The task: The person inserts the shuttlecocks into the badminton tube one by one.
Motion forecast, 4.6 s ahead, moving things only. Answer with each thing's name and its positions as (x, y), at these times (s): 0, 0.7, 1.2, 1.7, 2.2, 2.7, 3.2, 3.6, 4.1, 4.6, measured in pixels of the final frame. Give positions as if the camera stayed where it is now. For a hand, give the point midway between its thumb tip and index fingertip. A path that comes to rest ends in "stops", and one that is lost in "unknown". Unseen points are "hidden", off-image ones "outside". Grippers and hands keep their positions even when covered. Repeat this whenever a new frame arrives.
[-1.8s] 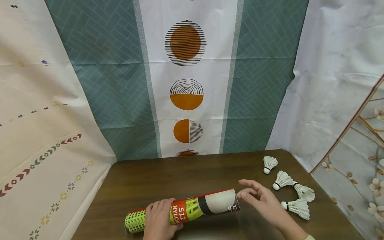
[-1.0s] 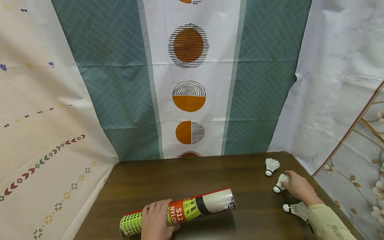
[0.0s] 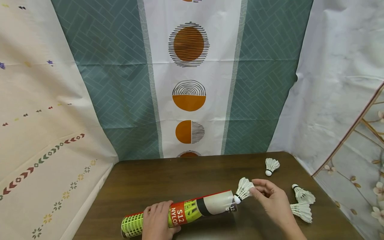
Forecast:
white shuttlecock: (243, 189) (236, 193) (234, 195) hidden hidden hidden hidden hidden hidden hidden
right hand: (249, 186) (238, 193) (233, 197) (230, 202) (227, 203) (232, 203) (273, 193) (294, 192) (293, 197) (302, 200)

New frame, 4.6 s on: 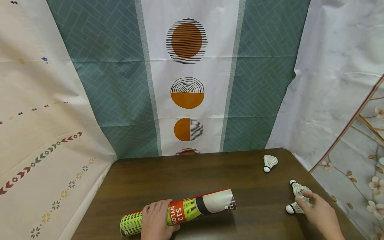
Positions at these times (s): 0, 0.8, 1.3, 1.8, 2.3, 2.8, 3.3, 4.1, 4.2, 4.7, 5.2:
white shuttlecock: (297, 207) (274, 199) (245, 197) (240, 199) (238, 201) (236, 200) (237, 202) (234, 201) (234, 201) hidden hidden
right hand: (300, 196) (280, 196) (252, 194) (243, 197) (237, 200) (235, 201) (234, 203) (231, 200) (232, 199) (230, 199) (233, 201)

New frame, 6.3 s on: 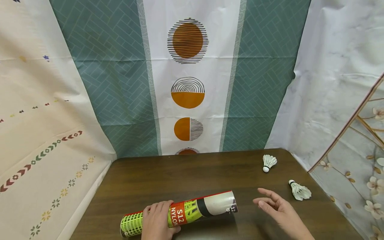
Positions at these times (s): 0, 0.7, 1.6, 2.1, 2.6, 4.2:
white shuttlecock: (299, 191) (299, 191) (299, 191) (295, 188) (283, 189) hidden
right hand: (257, 195) (265, 191) (282, 181) (294, 190) (284, 188) unknown

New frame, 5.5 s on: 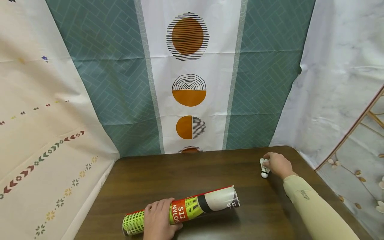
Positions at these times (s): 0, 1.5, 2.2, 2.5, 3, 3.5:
badminton tube: (182, 210) (182, 209) (183, 210) (184, 210) (174, 199) (183, 173)
white shuttlecock: (265, 167) (238, 191) hidden hidden hidden hidden
left hand: (177, 215) (178, 213) (179, 213) (180, 214) (172, 202) (182, 178)
right hand: (263, 162) (236, 199) (230, 203) (230, 202) (248, 193) (254, 195)

